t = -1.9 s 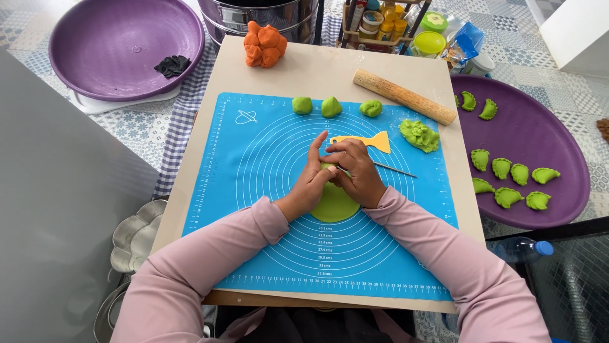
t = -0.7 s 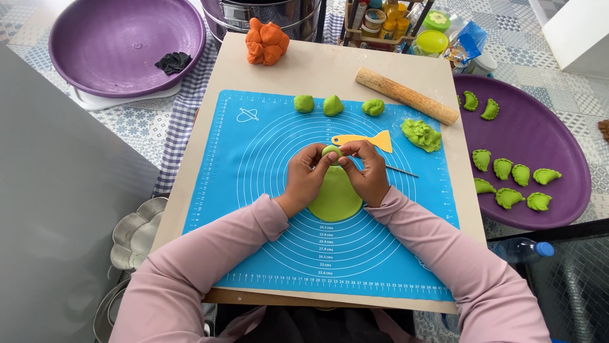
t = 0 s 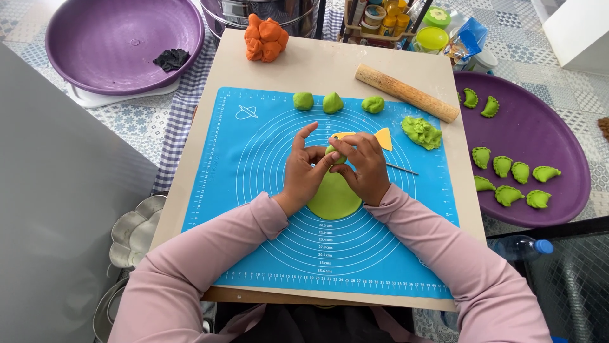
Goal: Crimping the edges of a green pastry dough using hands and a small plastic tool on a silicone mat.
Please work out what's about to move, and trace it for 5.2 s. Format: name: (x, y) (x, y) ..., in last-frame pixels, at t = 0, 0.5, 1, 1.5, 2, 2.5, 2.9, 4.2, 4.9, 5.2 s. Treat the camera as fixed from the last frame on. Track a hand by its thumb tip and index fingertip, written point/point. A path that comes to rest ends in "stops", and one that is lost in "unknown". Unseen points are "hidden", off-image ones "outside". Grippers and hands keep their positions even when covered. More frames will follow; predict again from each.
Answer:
small oval lump of green dough: (335, 153) (338, 156) (348, 153) (342, 163) (332, 157) (321, 153) (329, 161) (331, 150) stops
left hand: (336, 155)/(314, 125) (336, 160)/(318, 127) (340, 163)/(334, 133) (349, 173)/(353, 146) (324, 155)/(340, 151) (324, 152)/(334, 146) (327, 150)/(344, 167) (324, 147)/(326, 130) (340, 159)/(332, 142) (340, 158)/(333, 141)
right hand: (328, 168)/(330, 140) (328, 169)/(335, 145) (339, 163)/(343, 149) (351, 159)/(334, 173) (334, 166)/(331, 186) (330, 163)/(333, 145) (322, 176)/(327, 141) (335, 158)/(332, 137) (336, 157)/(337, 144) (338, 156)/(339, 144)

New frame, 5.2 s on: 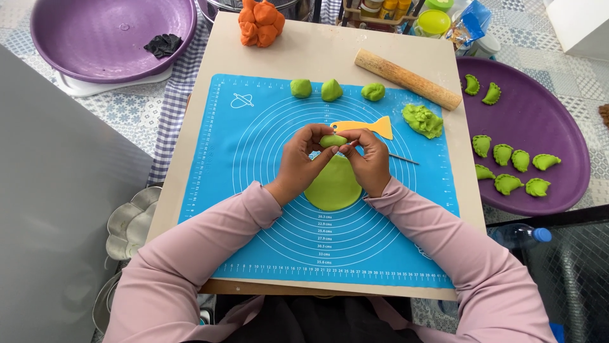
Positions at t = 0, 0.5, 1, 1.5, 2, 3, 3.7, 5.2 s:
small oval lump of green dough: (333, 141) (336, 171) (333, 180) (331, 176) (336, 182) (327, 169) (319, 175) (317, 166)
left hand: (340, 148)/(332, 130) (305, 155)/(312, 135) (332, 175)/(332, 158) (340, 183)/(338, 174) (341, 178)/(346, 184) (321, 160)/(338, 163) (316, 165)/(333, 159) (316, 164)/(329, 166)
right hand: (337, 146)/(338, 133) (337, 164)/(335, 164) (334, 169)/(333, 169) (335, 181)/(329, 168) (336, 189)/(338, 176) (404, 116)/(408, 106) (395, 121)/(398, 113) (389, 119)/(391, 109)

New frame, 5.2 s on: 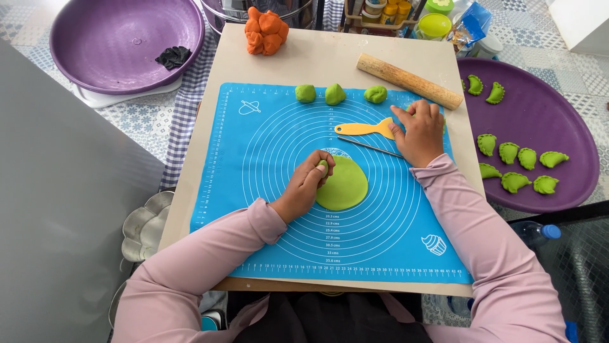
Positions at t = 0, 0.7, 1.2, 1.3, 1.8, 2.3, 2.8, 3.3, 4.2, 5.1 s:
small oval lump of green dough: (323, 167) hidden hidden hidden hidden (346, 170) (343, 172) (338, 179) (338, 179) (341, 188)
left hand: (321, 165)/(334, 167) (339, 170)/(346, 172) (343, 177)/(340, 151) (345, 181)/(340, 147) (340, 179)/(336, 146) (329, 162)/(327, 138) (316, 161)/(318, 155) (332, 171)/(337, 164) (346, 185)/(341, 179) (355, 200)/(353, 191)
right hand: (392, 121)/(394, 111) (390, 122)/(392, 112) (369, 147)/(363, 142) (346, 177)/(336, 167) (335, 187)/(329, 169) (341, 180)/(337, 164) (337, 178)/(335, 165) (335, 186)/(334, 171) (333, 190)/(331, 168) (337, 188)/(336, 180)

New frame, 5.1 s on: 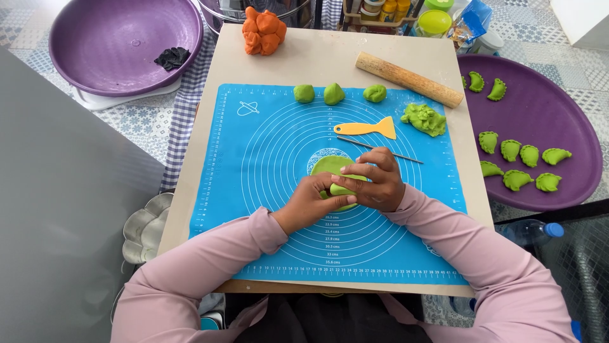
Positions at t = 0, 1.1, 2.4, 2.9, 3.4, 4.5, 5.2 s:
small oval lump of green dough: (341, 189) (337, 187) (349, 165) (341, 180) (343, 177) hidden hidden
flat green dough wrapper: (338, 183) (338, 183) (338, 183) (338, 183) (339, 184) (328, 173) (328, 171)
left hand: (355, 200)/(353, 191) (350, 193)/(347, 190) (318, 157)/(319, 133) (336, 183)/(344, 179) (337, 189)/(343, 184) (320, 164)/(318, 166) (313, 167)/(314, 165)
right hand: (337, 188)/(335, 180) (333, 190)/(329, 176) (343, 175)/(341, 152) (336, 189)/(339, 173) (355, 209)/(353, 195) (325, 152)/(331, 157) (325, 151)/(329, 154)

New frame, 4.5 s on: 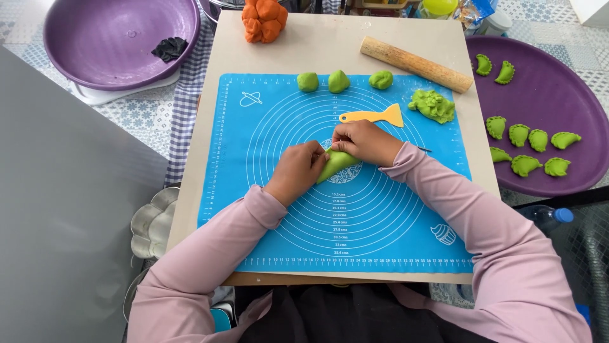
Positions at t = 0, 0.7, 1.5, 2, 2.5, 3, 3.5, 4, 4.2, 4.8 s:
flat green dough wrapper: (335, 164) (335, 162) (338, 160) (338, 161) (337, 160) (337, 160) (342, 161) (342, 161) (330, 162) (346, 128)
left hand: (326, 155)/(324, 157) (319, 158)/(320, 156) (330, 195)/(327, 156) (322, 183)/(330, 162) (325, 183)/(323, 161) (340, 205)/(330, 160) (344, 205)/(324, 153) (336, 194)/(325, 151) (324, 174)/(311, 137) (291, 144)/(288, 122)
right hand: (332, 143)/(337, 147) (331, 142)/(335, 145) (354, 171)/(344, 145) (352, 178)/(345, 145) (348, 183)/(342, 146) (349, 185)/(344, 145) (358, 175)/(356, 137) (353, 173)/(349, 147) (337, 180)/(327, 164) (346, 123)/(338, 118)

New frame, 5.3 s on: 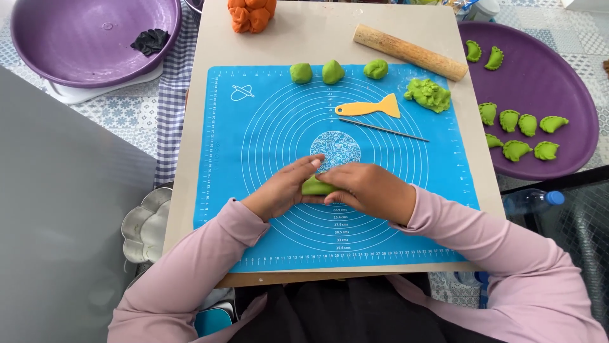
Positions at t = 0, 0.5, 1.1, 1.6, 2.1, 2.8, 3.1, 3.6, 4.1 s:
flat green dough wrapper: (324, 186) (333, 194) (336, 196) (335, 189) stops
thin metal stick: (383, 130) (383, 130) (383, 130) (383, 130) (383, 130) (383, 130) (383, 130) (385, 117) (387, 118)
left hand: (315, 160)/(325, 157) (327, 178)/(334, 182) (330, 187)/(332, 186) (328, 176)/(326, 174) (318, 173)/(317, 170) (332, 185)/(330, 176) (340, 197)/(336, 172) (340, 200)/(338, 175) (347, 205)/(345, 172)
right hand: (323, 196)/(319, 180) (333, 172)/(333, 176) (333, 185)/(341, 190) (331, 171)/(334, 176) (331, 169)/(335, 170) (358, 128)/(352, 121) (365, 121)/(362, 110) (368, 121)/(362, 110) (363, 121)/(355, 108)

